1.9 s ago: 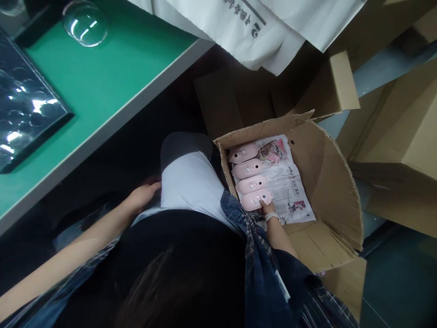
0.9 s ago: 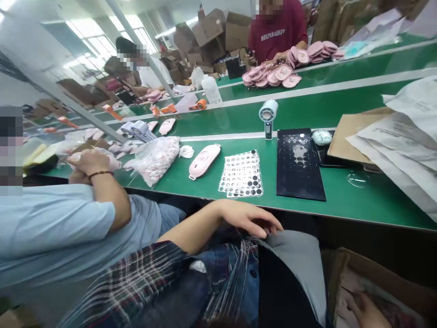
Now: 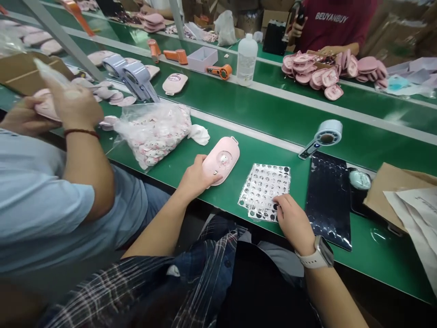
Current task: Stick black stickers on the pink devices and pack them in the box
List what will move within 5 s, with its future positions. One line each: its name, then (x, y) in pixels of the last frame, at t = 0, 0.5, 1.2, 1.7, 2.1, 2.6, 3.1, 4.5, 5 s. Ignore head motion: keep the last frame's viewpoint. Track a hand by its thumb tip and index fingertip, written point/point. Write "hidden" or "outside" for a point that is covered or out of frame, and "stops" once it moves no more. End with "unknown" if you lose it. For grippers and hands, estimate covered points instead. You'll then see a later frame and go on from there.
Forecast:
pink oval device: (221, 160) (229, 165) (253, 183) (254, 187) (254, 185) (260, 185) (260, 184) (266, 189) (266, 189)
round black sticker: hidden hidden hidden hidden (287, 210) (266, 208) (259, 206) (264, 214) (261, 211)
left hand: (220, 176)/(208, 161) (215, 178)/(208, 158) (244, 205)/(241, 182) (251, 205)/(245, 180) (254, 206)/(246, 181) (263, 213)/(251, 179) (262, 217)/(250, 178) (267, 228)/(256, 184) (264, 221)/(253, 183)
right hand: (281, 206)/(271, 203) (276, 206)/(271, 205) (279, 215)/(277, 215) (277, 218)/(277, 217) (288, 210)/(296, 207) (268, 205)/(281, 204) (262, 206)/(275, 204) (264, 211)/(274, 206) (271, 210)/(287, 193)

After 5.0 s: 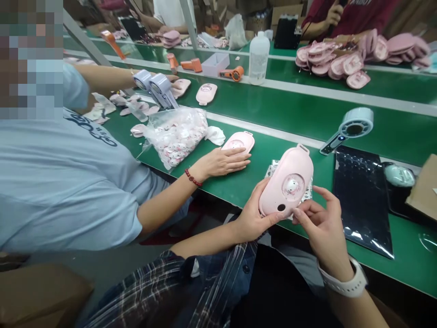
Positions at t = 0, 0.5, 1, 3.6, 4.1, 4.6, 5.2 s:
pink oval device: (287, 184) (298, 201) (299, 203) hidden hidden hidden hidden
left hand: (285, 218)/(272, 180) (289, 226)/(281, 193) (286, 231)/(284, 197) unknown
right hand: (293, 207)/(310, 189) (295, 214)/(303, 199) (300, 213)/(304, 199) unknown

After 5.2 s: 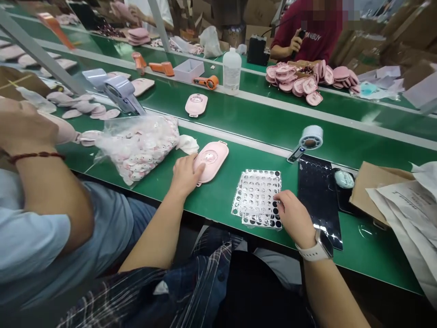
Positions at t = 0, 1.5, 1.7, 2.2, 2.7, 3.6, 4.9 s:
pink oval device: (210, 161) (251, 188) stops
left hand: (203, 164)/(198, 155) (251, 197)/(244, 179) (251, 198)/(244, 179) (246, 197)/(243, 178) stops
right hand: (280, 203)/(272, 203) (278, 211)/(277, 216) (280, 214)/(279, 222) (257, 204)/(265, 197) (254, 205)/(262, 196) (255, 208)/(260, 196) (252, 214)/(256, 194)

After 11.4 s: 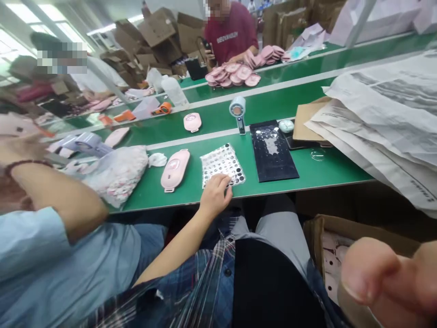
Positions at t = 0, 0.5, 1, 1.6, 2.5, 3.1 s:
pink oval device: (193, 122) (193, 122) (197, 123) (203, 122) (196, 170) (195, 172)
left hand: (229, 186)/(232, 180) (213, 171)/(217, 167) (199, 125)/(190, 121) (201, 124)/(194, 118) (175, 191)/(198, 171) (175, 196)/(199, 173)

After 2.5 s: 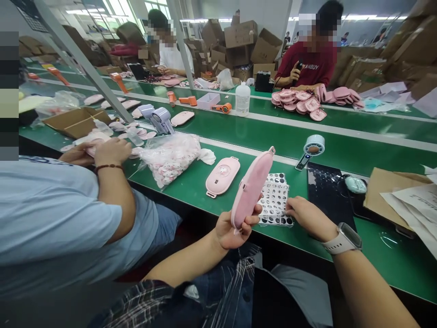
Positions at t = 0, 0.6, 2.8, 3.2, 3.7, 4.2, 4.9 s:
pink oval device: (251, 190) (246, 188) (263, 217) (262, 218) stops
right hand: (288, 210)/(287, 215) (293, 213)/(295, 218) (268, 253)/(261, 262) (264, 253)/(258, 260) (260, 249)/(256, 256) (260, 247)/(254, 255) (258, 249)/(254, 259)

